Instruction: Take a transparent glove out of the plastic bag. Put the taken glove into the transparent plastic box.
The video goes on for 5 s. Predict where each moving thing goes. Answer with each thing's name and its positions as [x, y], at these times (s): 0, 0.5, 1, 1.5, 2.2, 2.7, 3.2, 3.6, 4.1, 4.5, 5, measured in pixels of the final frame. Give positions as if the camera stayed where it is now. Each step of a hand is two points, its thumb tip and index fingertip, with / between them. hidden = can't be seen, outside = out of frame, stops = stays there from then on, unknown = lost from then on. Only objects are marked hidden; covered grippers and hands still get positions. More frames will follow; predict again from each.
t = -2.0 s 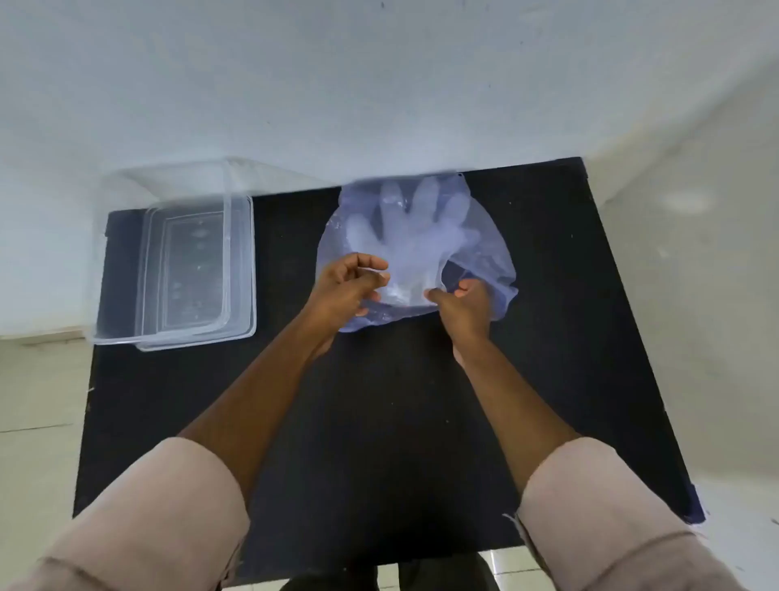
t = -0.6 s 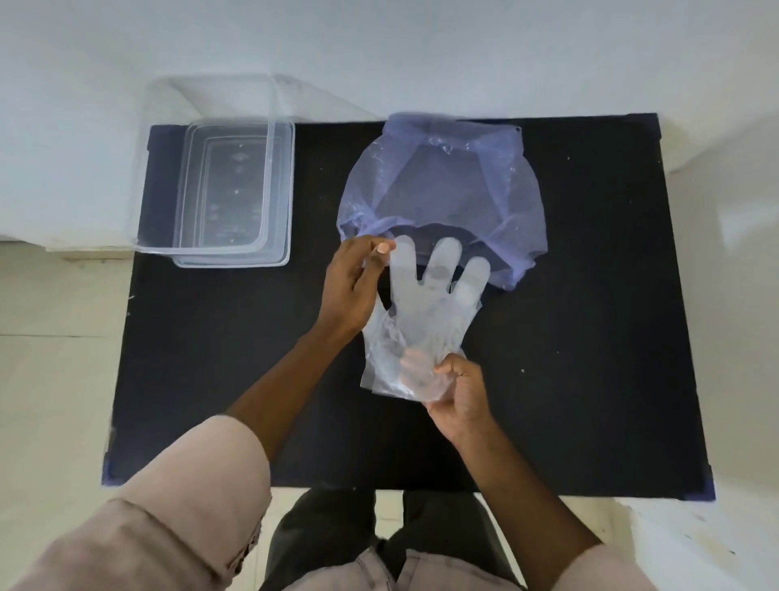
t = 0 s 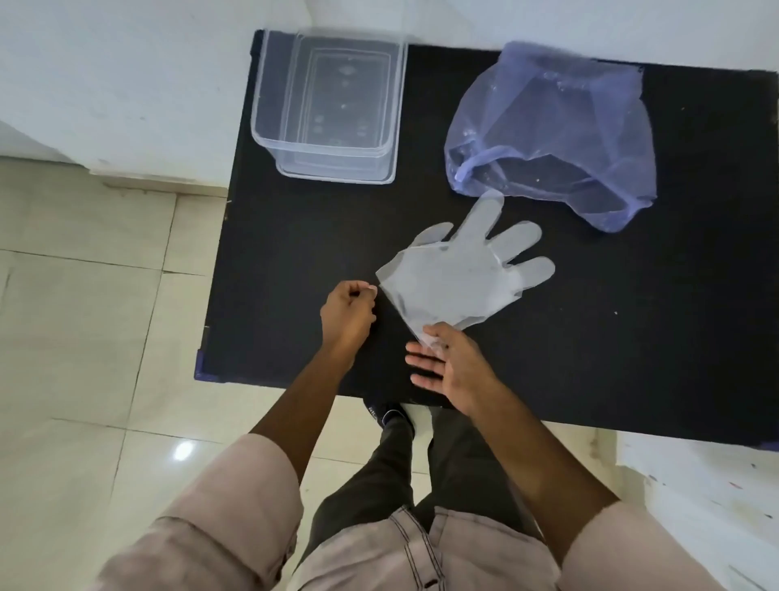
transparent plastic glove: [460, 275] [454, 274] [462, 264] [478, 249] [610, 227] [599, 175] [508, 194] [492, 125] outside outside outside
transparent plastic glove: [460, 275] [455, 273] [461, 266] [470, 256] [459, 270] [447, 284] stops
left hand: [368, 288]/[371, 289] [382, 266]/[380, 275] [380, 248]/[386, 255] [436, 304]/[423, 263] [429, 293]/[412, 251] [442, 267]/[418, 212] [526, 143]/[525, 129] [500, 21]/[490, 42] outside outside [293, 11]/[291, 22]
right hand: [422, 333]/[415, 337] [401, 308]/[415, 312] [412, 275]/[413, 287] [446, 279]/[442, 279] [676, 196]/[662, 184] [595, 171]/[565, 176] [538, 156]/[544, 164] [558, 108]/[555, 109] outside outside [343, 17]/[353, 35]

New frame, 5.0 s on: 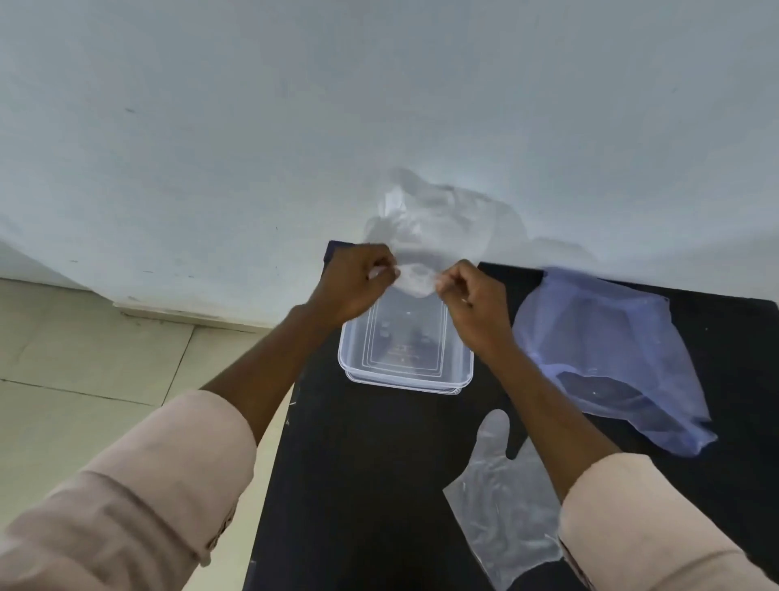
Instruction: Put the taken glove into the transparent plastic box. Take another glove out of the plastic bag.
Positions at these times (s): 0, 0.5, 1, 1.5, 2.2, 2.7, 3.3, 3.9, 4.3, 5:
transparent plastic glove: [426, 229] [409, 302] [407, 316] [416, 308] [412, 327] stops
transparent plastic glove: [511, 502] [511, 502] [511, 502] [511, 502] [511, 502] [511, 502] [530, 492] [568, 490] [606, 441] [534, 271]
left hand: [394, 270]/[390, 276] [386, 343]/[382, 331] [386, 330]/[399, 317] [390, 312]/[410, 296] [448, 280]/[452, 284] [480, 474]/[468, 445] [472, 500]/[464, 507] [520, 461]/[521, 456] [549, 452]/[566, 383] [499, 256]/[501, 261]
right hand: [440, 282]/[447, 294] [417, 343]/[417, 335] [418, 339]/[412, 335] [400, 347]/[390, 350] [480, 301]/[471, 301] [523, 484]/[520, 485] [499, 568]/[514, 572] [552, 522]/[557, 520] [629, 472]/[624, 474] [573, 279]/[563, 281]

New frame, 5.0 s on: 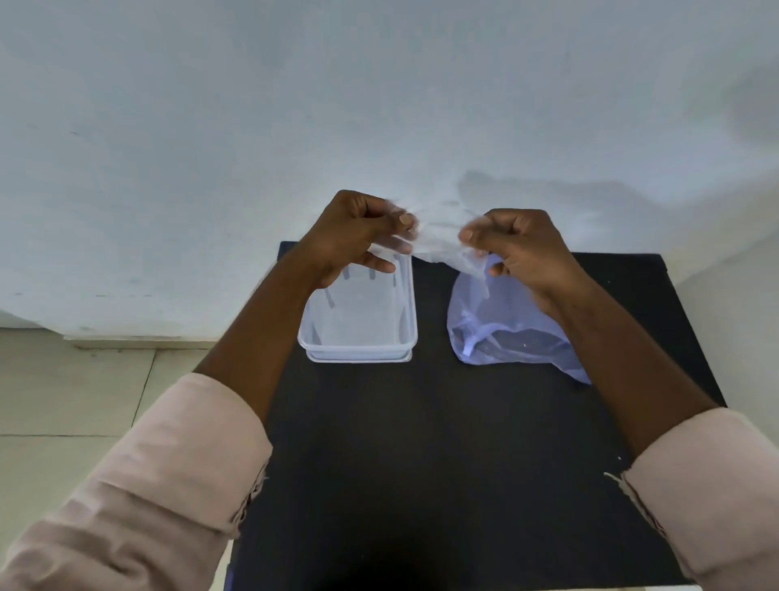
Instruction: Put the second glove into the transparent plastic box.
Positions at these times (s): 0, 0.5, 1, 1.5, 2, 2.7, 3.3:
transparent plastic glove: [441, 235] [346, 171] [354, 230] [355, 279] [356, 288] stops
left hand: [409, 223]/[413, 229] [311, 157]/[319, 160] [335, 254]/[339, 262] [346, 319]/[345, 316] [338, 335]/[350, 314] [320, 240]/[335, 235] [346, 250]/[353, 245]
right hand: [466, 235]/[461, 239] [368, 158]/[362, 158] [371, 259]/[379, 267] [368, 313]/[366, 312] [375, 316]/[366, 305] [346, 309]/[342, 315] [343, 322]/[344, 332]

